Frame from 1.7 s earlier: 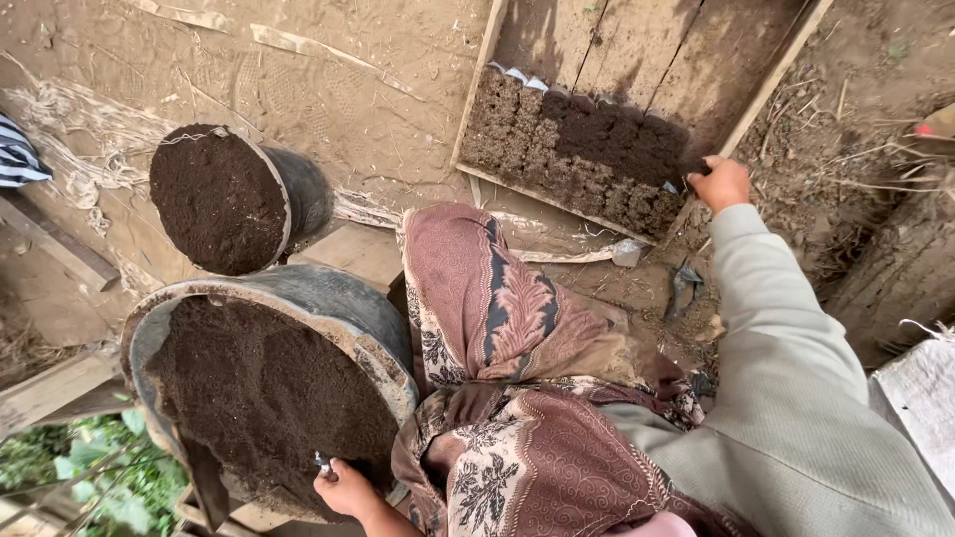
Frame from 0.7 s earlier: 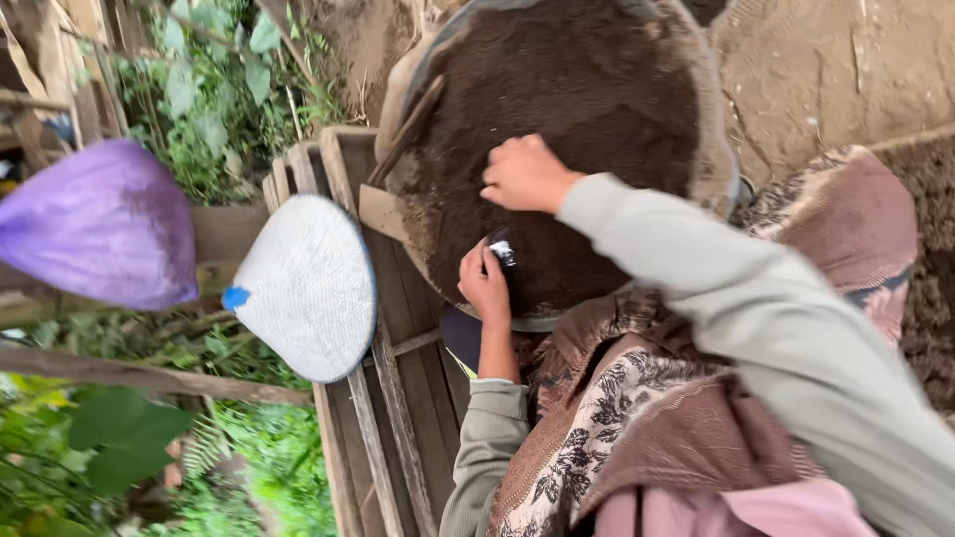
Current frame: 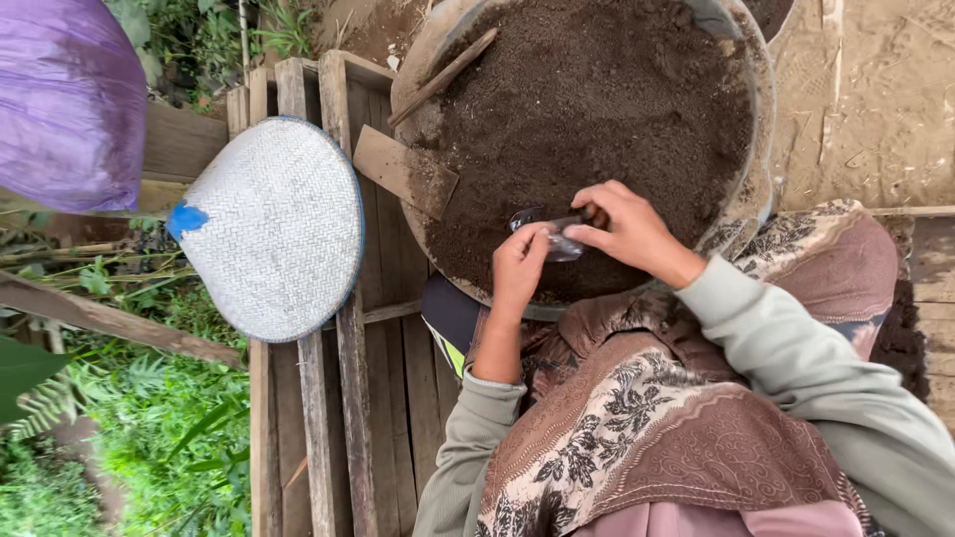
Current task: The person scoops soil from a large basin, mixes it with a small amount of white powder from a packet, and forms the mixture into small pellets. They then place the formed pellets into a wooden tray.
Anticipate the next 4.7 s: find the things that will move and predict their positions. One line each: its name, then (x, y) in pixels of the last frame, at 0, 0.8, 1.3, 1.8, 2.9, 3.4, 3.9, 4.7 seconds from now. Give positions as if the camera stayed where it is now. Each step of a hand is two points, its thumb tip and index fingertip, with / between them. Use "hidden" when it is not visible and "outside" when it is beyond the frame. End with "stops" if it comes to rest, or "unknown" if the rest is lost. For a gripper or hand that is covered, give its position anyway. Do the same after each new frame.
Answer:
small clear plastic seedling bag: (563, 239) (585, 232) (597, 248) (584, 206) (578, 210) (664, 236) (668, 268) (899, 419)
small clear plastic seedling bag: (525, 222) (525, 222) (525, 222) (525, 222) (525, 222) (525, 222) (525, 222) (434, 230)
left hand: (545, 232)/(554, 224) (574, 225)/(585, 243) (587, 232)/(589, 228) (604, 217)/(595, 214) (558, 189)/(577, 186) (656, 211)/(664, 225) (558, 238)/(569, 237) (422, 239)/(416, 248)
right hand: (572, 230)/(574, 211) (593, 220)/(599, 224) (622, 183)/(617, 191) (611, 140)/(610, 143) (616, 215)/(611, 185) (694, 239)/(692, 207) (679, 286)/(657, 255) (899, 426)/(924, 410)

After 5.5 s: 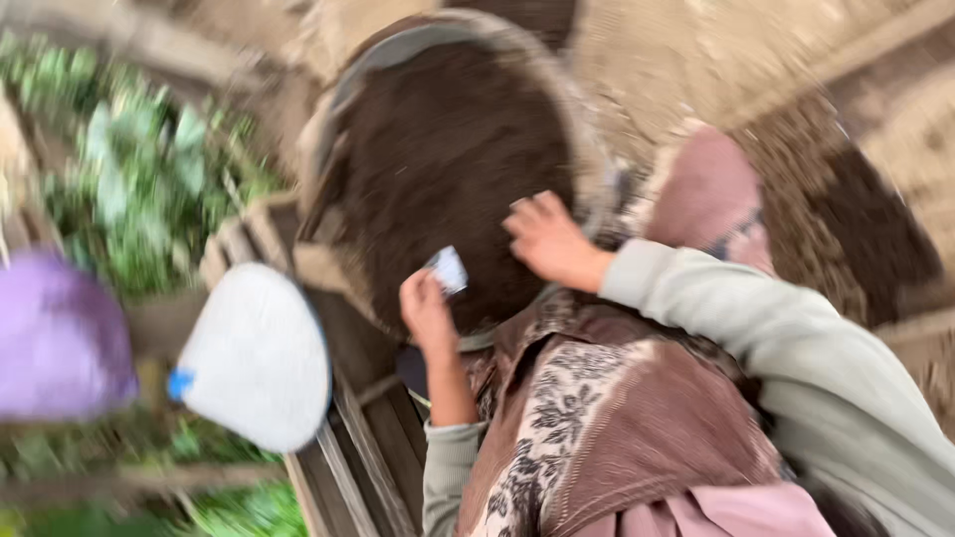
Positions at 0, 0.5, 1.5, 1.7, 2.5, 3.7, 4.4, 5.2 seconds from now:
small clear plastic seedling bag: hidden (504, 242) (468, 238) (465, 235) (466, 244) (817, 172) (898, 306) hidden
small clear plastic seedling bag: (446, 270) (439, 261) (439, 261) (439, 261) (439, 261) (439, 261) (409, 270) (439, 269)
left hand: (429, 279)/(425, 269) (498, 249)/(506, 251) (485, 240)/(484, 238) (497, 238)/(494, 234) (442, 233)/(466, 226) (443, 225)/(434, 219) (411, 277)/(408, 285) (427, 275)/(417, 272)
right hand: (526, 245)/(501, 229) (509, 238)/(513, 237) (469, 171)/(471, 172) (441, 196)/(443, 195) (502, 226)/(488, 204) (804, 185)/(806, 144) (896, 326)/(915, 295) (515, 84)/(535, 79)

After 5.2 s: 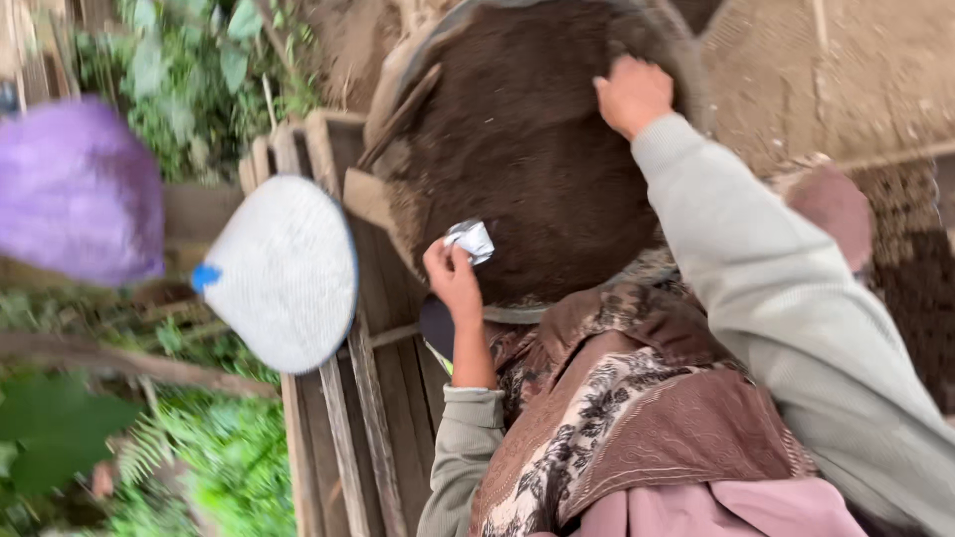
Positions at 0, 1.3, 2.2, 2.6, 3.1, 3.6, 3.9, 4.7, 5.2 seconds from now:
small clear plastic seedling bag: hidden (548, 215) (556, 229) (529, 216) (543, 204) (547, 215) (541, 210) (753, 205) outside
small clear plastic seedling bag: (469, 242) (501, 242) stops
left hand: (455, 244)/(446, 239) (544, 227)/(526, 209) (540, 219)/(541, 214) (536, 219)/(536, 212) (574, 221)/(566, 217) (532, 197)/(557, 190) (520, 196)/(539, 199) (599, 277)/(603, 275) (640, 321)/(640, 307)
right hand: (600, 79)/(620, 80) (563, 218)/(563, 226) (598, 204)/(633, 185) (578, 149)/(571, 164) (548, 188)/(537, 180) (586, 175)/(598, 136) (565, 202)/(554, 177) (749, 223)/(741, 191) outside

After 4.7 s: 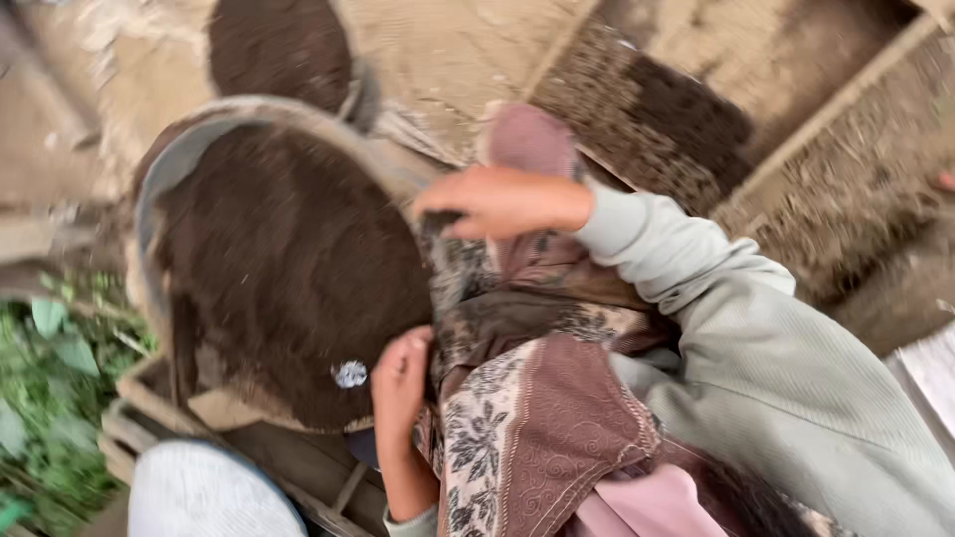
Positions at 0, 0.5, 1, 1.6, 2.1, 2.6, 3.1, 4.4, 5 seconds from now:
small clear plastic seedling bag: (440, 222) (799, 129) hidden hidden hidden hidden hidden hidden hidden
small clear plastic seedling bag: (349, 374) (349, 374) (349, 374) (349, 374) (344, 360) (376, 316) (385, 321) (348, 320) (374, 303)
left hand: (419, 340)/(428, 329) (493, 325)/(490, 310) (488, 348)/(487, 349) (412, 378)/(417, 392) (346, 361)/(347, 363) (376, 320)/(370, 317) (362, 318)/(385, 292) (351, 317)/(341, 304) (346, 305)/(366, 295)
right hand: (451, 236)/(422, 222) (792, 134)/(808, 126) (716, 108)/(723, 97) (297, 179)/(305, 155) (412, 331)/(396, 328) (379, 302)/(381, 302) (385, 306)/(377, 305) (362, 295)/(355, 293) (361, 290)/(340, 284)

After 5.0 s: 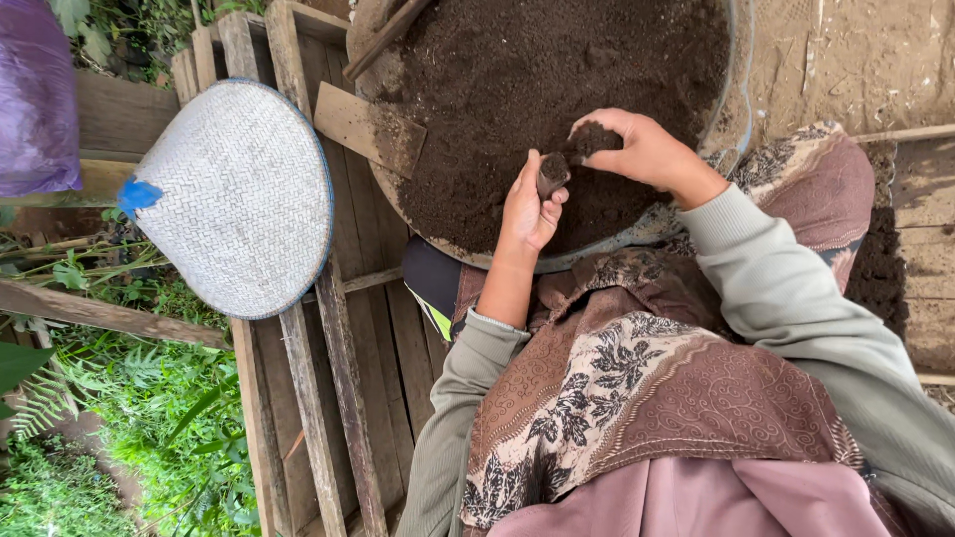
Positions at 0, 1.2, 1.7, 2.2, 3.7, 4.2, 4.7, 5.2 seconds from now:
small clear plastic seedling bag: (552, 175) (953, 311) hidden hidden hidden hidden hidden hidden
small clear plastic seedling bag: hidden hidden hidden hidden (534, 137) (538, 170) (535, 170) (529, 153)
small clear plastic seedling bag: hidden hidden hidden (438, 151) (472, 160) (463, 162) stops
left hand: (533, 153)/(553, 161) (445, 159)/(426, 145) (420, 167)/(397, 156) (450, 156)/(436, 146) (488, 140)/(477, 128) (528, 156)/(530, 157) (523, 152)/(540, 154) (518, 157)/(516, 152)
right hand: (581, 154)/(568, 131) (931, 304)/(943, 304) (824, 349)/(839, 331) (810, 159)/(808, 149) (539, 138)/(543, 131) (538, 148)/(548, 145) (541, 154)/(537, 151) (558, 87)/(577, 86)

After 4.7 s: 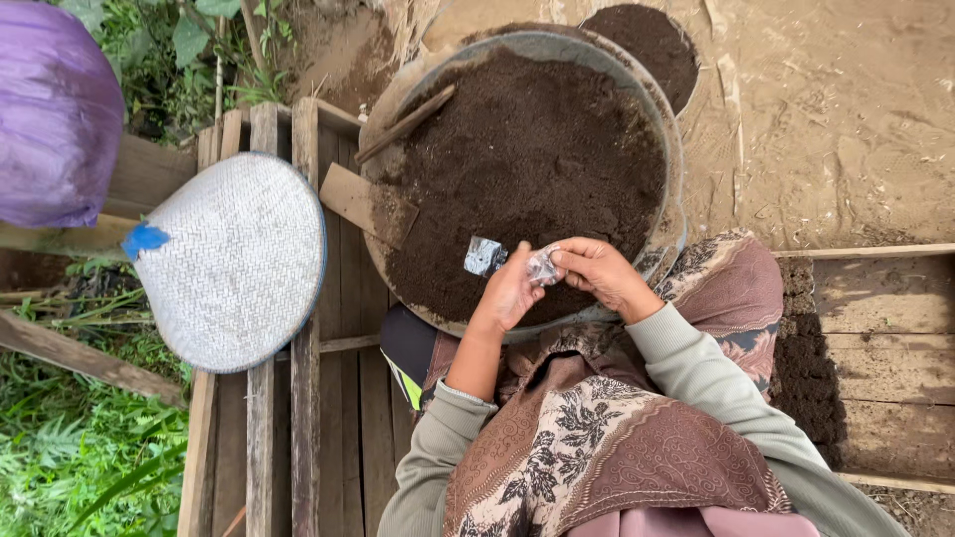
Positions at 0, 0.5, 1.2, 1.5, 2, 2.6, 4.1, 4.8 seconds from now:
small clear plastic seedling bag: (543, 267) (538, 252) (545, 238) (619, 261) (705, 292) (669, 293) hidden hidden
small clear plastic seedling bag: (483, 257) (483, 257) (483, 257) (483, 257) (483, 257) (483, 257) hidden (614, 210)
left hand: (533, 250)/(547, 253) (529, 254)/(527, 250) (567, 258)/(561, 251) (608, 237)/(625, 243) (705, 269)/(708, 281) (651, 292)/(650, 314) (517, 249)/(505, 245) (576, 217)/(581, 218)
right hand: (550, 253)/(546, 251) (563, 201)/(576, 201) (558, 234)/(548, 219) (648, 230)/(648, 218) (739, 299)/(744, 270) (691, 308)/(673, 280) (834, 198)/(833, 190) (631, 227)/(633, 210)

